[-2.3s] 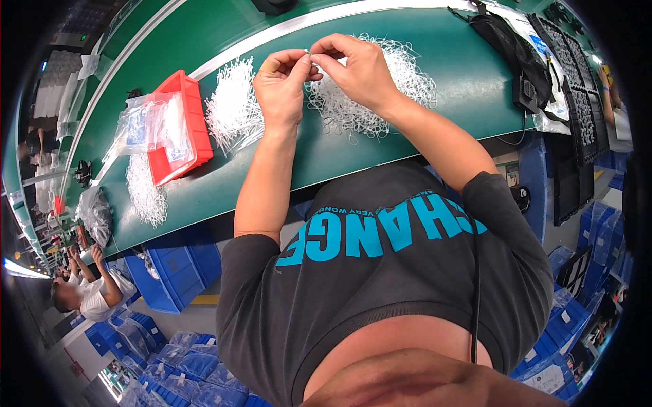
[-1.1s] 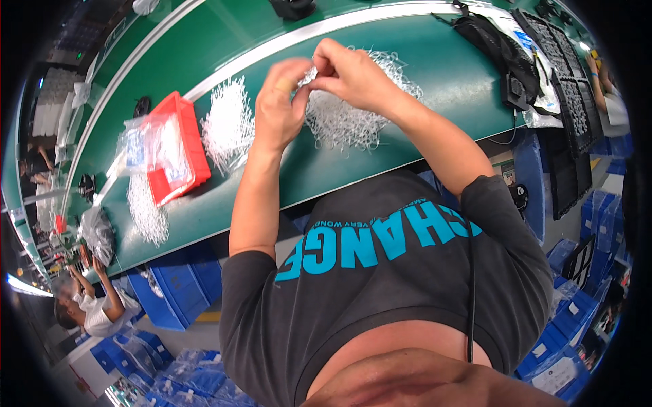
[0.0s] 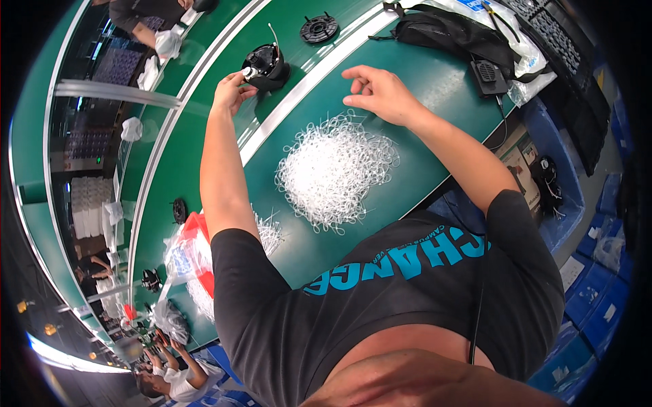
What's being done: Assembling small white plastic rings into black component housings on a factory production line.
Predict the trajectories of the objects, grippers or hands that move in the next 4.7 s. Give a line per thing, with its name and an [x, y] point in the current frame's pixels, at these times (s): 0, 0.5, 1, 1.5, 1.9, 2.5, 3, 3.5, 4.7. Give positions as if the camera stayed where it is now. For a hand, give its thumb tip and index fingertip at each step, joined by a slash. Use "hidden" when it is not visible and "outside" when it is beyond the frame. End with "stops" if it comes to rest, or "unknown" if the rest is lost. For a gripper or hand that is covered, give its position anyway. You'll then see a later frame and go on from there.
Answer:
black round housing with wires: [265, 67] [351, 62] [396, 75] [391, 78] [392, 80] [389, 81] [386, 82] [388, 86] hidden
white plastic cable tie: hidden hidden [356, 42] [365, 40] [375, 45] [372, 62] [377, 57] [371, 63] hidden
left hand: [244, 70]/[248, 72] [322, 63]/[326, 62] [355, 48]/[354, 42] [369, 45]/[367, 38] [378, 50]/[375, 45] [367, 65]/[373, 59] [364, 64]/[371, 57] [356, 59]/[351, 55] [235, 81]/[238, 88]
right hand: [348, 99]/[346, 77] [364, 46]/[361, 32] [390, 42]/[385, 38] [382, 48]/[377, 43] [385, 48]/[378, 39] [393, 34]/[387, 42] [386, 64]/[385, 58] [396, 62]/[398, 53] [436, 79]/[435, 75]

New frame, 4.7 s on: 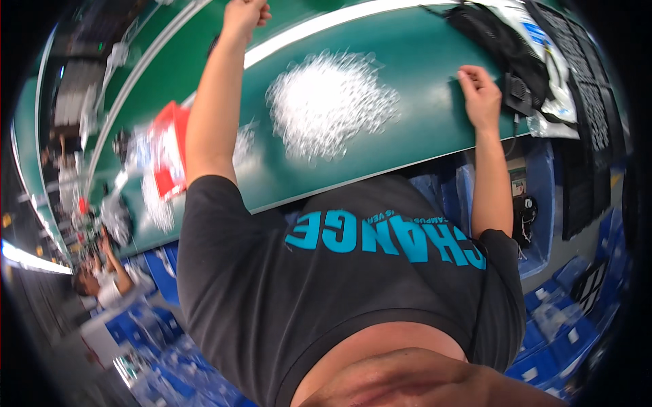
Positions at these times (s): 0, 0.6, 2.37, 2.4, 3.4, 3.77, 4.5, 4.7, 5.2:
white plastic cable tie: hidden hidden [295, 63] [295, 63] [312, 67] [317, 76] hidden hidden hidden
white plastic cable tie: hidden hidden hidden hidden hidden hidden hidden [245, 77] [273, 70]
left hand: outside/[261, 3] [241, 79]/[235, 79] [293, 69]/[291, 62] [290, 68]/[288, 61] [305, 71]/[306, 65] [315, 79]/[316, 74] [245, 76]/[240, 78] [237, 60]/[237, 65] [260, 63]/[258, 55]
right hand: [461, 71]/[461, 68] [477, 70]/[479, 67] [304, 65]/[307, 54] [303, 67]/[306, 56] [313, 71]/[321, 60] [317, 77]/[323, 67] [334, 70]/[337, 65] [315, 76]/[319, 68] [284, 81]/[289, 74]

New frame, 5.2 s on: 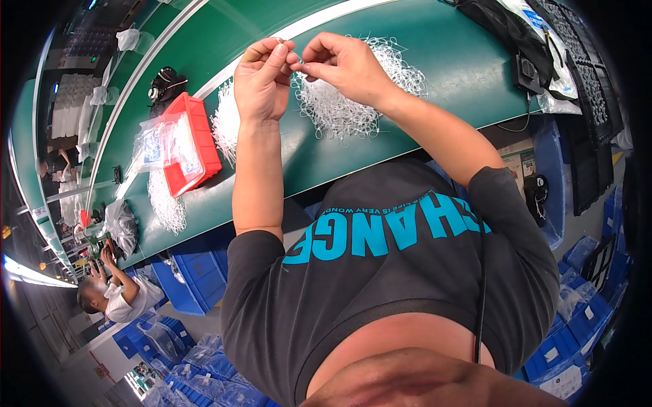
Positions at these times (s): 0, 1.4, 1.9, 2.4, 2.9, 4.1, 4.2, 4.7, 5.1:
white plastic cable tie: [291, 55] [311, 53] [323, 53] hidden hidden hidden hidden hidden hidden
white plastic cable tie: hidden hidden hidden hidden [243, 65] [311, 57] [311, 57] [319, 60] [325, 61]
left hand: [278, 47]/[275, 40] [307, 56]/[304, 52] [318, 57]/[318, 52] [262, 65]/[257, 66] [235, 53]/[236, 55] [300, 56]/[298, 52] [302, 57]/[300, 52] [317, 63]/[317, 60] [326, 66]/[331, 54]
right hand: [304, 66]/[307, 59] [321, 57]/[321, 53] [327, 56]/[333, 45] [345, 51]/[346, 47] [326, 58]/[327, 45] [322, 57]/[320, 54] [322, 58]/[320, 55] [325, 60]/[337, 51] [333, 64]/[343, 49]

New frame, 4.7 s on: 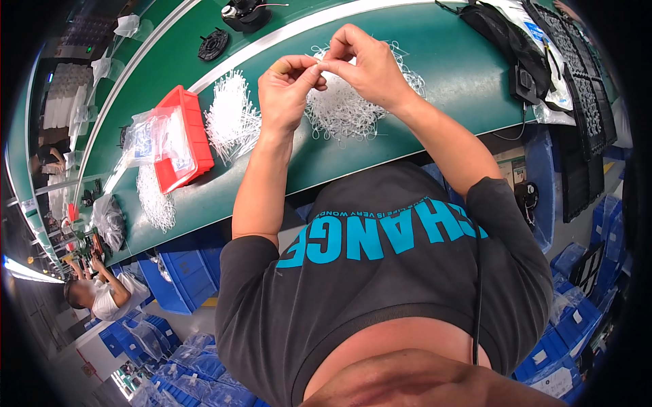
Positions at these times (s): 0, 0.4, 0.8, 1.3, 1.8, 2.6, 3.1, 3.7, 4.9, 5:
black round housing with wires: [246, 13] [246, 13] [246, 13] [246, 13] outside [451, 34] [462, 34] [459, 28] [439, 33] [443, 34]
white plastic cable tie: [319, 61] [324, 62] [353, 55] hidden hidden [393, 2] [420, 0] outside [413, 12] [414, 14]
left hand: [317, 64]/[316, 61] [325, 67]/[330, 55] [347, 56]/[346, 51] [275, 10]/[278, 9] outside [396, 3]/[394, 3] [420, 1]/outside [417, 5]/[415, 4] [406, 9]/[406, 5] [403, 8]/[402, 2]
right hand: [325, 61]/[337, 53] [332, 65]/[343, 51] [357, 50]/[352, 46] [355, 36]/[356, 32] [343, 17]/[344, 23] [439, 13]/[436, 14] [430, 12]/[430, 9] [426, 6]/outside [428, 26]/[428, 21] [428, 24]/[430, 17]

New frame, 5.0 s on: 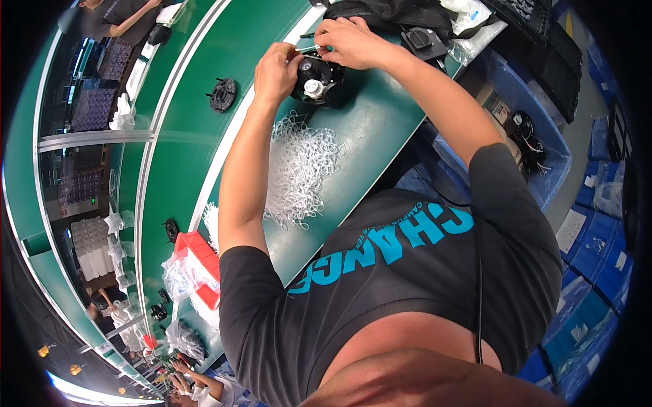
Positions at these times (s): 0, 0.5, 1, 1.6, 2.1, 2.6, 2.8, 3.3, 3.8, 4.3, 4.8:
black round housing with wires: [318, 78] [266, 32] [237, 32] stops
left hand: [297, 57]/[293, 52] [252, 43]/[261, 45] [234, 53]/[237, 56] [168, 368]/[138, 336] [145, 324]/[105, 292] [195, 280]/[180, 260] [200, 280]/[190, 267] [233, 197]/[231, 200] [245, 192]/[242, 193] [242, 185]/[240, 182] [258, 177]/[255, 175]
right hand: [324, 54]/[321, 47] [337, 67]/[340, 62] [348, 59]/[351, 56] [363, 44]/[365, 40] [386, 46]/[389, 45] [379, 40]/[381, 38] [382, 42]/[385, 40] [384, 37]/[386, 35] [378, 34]/[379, 31] [267, 179]/[261, 172] [257, 170]/[249, 156]

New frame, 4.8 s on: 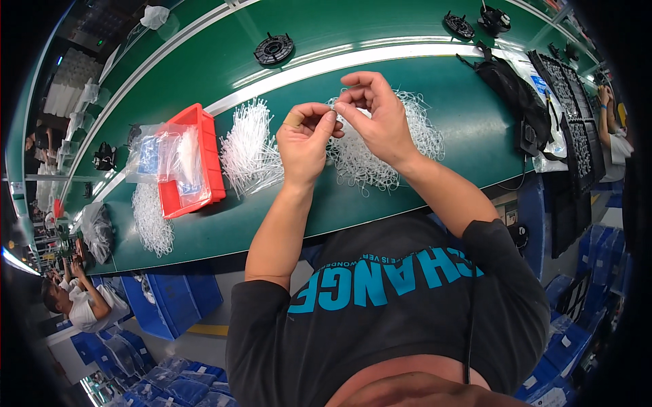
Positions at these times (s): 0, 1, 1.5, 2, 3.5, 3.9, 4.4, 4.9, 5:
white plastic cable tie: [333, 103] [337, 106] [347, 114] hidden hidden hidden hidden hidden hidden
white plastic cable tie: hidden hidden hidden hidden [338, 107] [345, 109] [350, 117] hidden hidden
left hand: [330, 112]/[326, 107] [332, 112]/[332, 107] [338, 117]/[335, 111] [271, 115]/[268, 115] [337, 112]/[335, 108] [340, 111]/[340, 108] [347, 120]/[348, 117] [265, 96]/[258, 95] [259, 100]/[253, 99]
right hand: [342, 104]/[345, 87] [344, 111]/[347, 102] [355, 115]/[360, 106] [367, 121]/[370, 115] [349, 111]/[349, 106] [348, 114]/[356, 101] [352, 120]/[359, 106] [366, 121]/[369, 120] [367, 120]/[370, 118]

